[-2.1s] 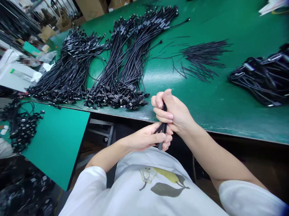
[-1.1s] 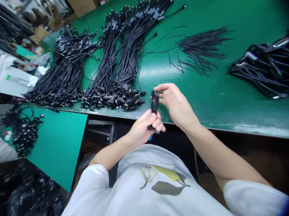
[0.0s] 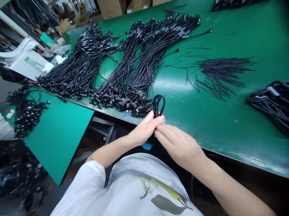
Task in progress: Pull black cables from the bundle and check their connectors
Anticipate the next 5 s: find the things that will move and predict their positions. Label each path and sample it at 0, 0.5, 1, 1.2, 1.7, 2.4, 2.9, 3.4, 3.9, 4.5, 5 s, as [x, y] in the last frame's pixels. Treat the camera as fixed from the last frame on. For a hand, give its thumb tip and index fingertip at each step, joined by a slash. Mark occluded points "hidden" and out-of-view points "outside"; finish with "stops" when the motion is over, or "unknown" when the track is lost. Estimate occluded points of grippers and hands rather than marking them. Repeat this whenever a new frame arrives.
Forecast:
black cable with connectors: [158, 111] [166, 126] [165, 130] [165, 131] [156, 108] [156, 114] [174, 131] [167, 121] [167, 120] [171, 120] [167, 137]
left hand: [165, 116]/[163, 119] [173, 134]/[172, 132] [167, 121]/[173, 137] [167, 122]/[178, 138] [154, 103]/[160, 106] [161, 115]/[161, 123] [166, 126]/[170, 143] [164, 122]/[162, 134] [161, 123]/[160, 134] [164, 123]/[159, 135] [165, 138]/[162, 144]
right hand: [160, 136]/[153, 132] [169, 111]/[162, 113] [165, 117]/[167, 120] [167, 119]/[168, 123] [158, 129]/[168, 108] [153, 135]/[158, 117] [166, 123]/[159, 127] [176, 114]/[174, 111] [177, 109]/[178, 111] [165, 133]/[160, 121] [168, 140]/[172, 138]

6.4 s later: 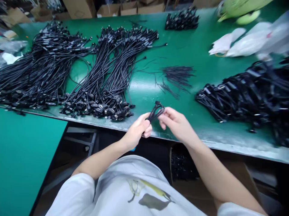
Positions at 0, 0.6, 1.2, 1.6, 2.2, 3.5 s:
black cable with connectors: [153, 115] [150, 119] [137, 115] [141, 134] [146, 113] outside
left hand: [151, 121]/[156, 120] [141, 128]/[144, 117] [137, 120]/[144, 111] [129, 115]/[147, 126] [146, 122]/[147, 116] [162, 141]/[168, 141]
right hand: [159, 115]/[159, 116] [145, 133]/[139, 128] [139, 123]/[141, 128] [144, 128]/[147, 134] [148, 119]/[149, 125] outside

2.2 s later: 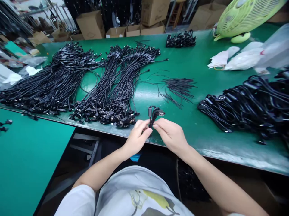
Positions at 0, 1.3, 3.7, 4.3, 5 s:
black cable with connectors: [152, 119] outside hidden hidden hidden
black cable with connectors: hidden hidden [139, 124] [141, 133] [140, 146]
left hand: [152, 128]/[153, 123] [169, 148]/[175, 149] [80, 142]/[81, 157] [114, 136]/[119, 139] [132, 129]/[138, 127]
right hand: [154, 125]/[155, 131] outside [181, 116]/[181, 116] [174, 142]/[170, 141] [166, 154]/[157, 153]

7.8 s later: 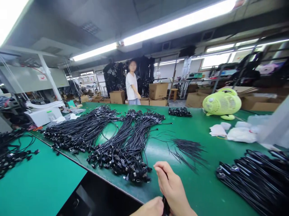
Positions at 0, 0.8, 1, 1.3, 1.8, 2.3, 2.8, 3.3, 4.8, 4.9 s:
black cable with connectors: [165, 203] outside outside [166, 201] [159, 181] [165, 182] [161, 200] [156, 182] [163, 179] [170, 186]
thin black twist tie: hidden hidden hidden hidden [195, 163] [167, 198] hidden hidden hidden hidden
left hand: [170, 206]/[174, 214] outside outside [163, 200]/outside [161, 182]/[162, 194] [163, 187]/[168, 185] [171, 194]/[167, 187] [157, 174]/[163, 175] [165, 186]/[170, 187] [170, 190]/[174, 197]
right hand: [155, 166]/[154, 170] outside outside [183, 174]/[183, 177] [194, 169]/[195, 170] [168, 195]/[167, 201] [163, 207]/[167, 203] [160, 186]/[160, 187] [172, 185]/[174, 190] [173, 183]/[170, 180]

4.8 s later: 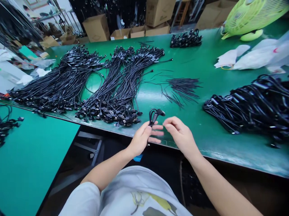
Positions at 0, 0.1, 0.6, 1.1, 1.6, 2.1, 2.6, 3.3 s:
black cable with connectors: [153, 121] [159, 125] [168, 129] [175, 128] [191, 115] hidden hidden hidden
left hand: [154, 126]/[159, 124] [158, 128]/[161, 131] [161, 135]/[162, 135] [162, 131]/[163, 138] [167, 138]/[169, 137] [149, 145]/[155, 143] [89, 102]/[90, 101] [67, 121]/[72, 128]
right hand: [161, 124]/[161, 126] [163, 123]/[159, 120] [170, 112]/[170, 119] [173, 115]/[171, 122] [189, 116]/[182, 115] unknown

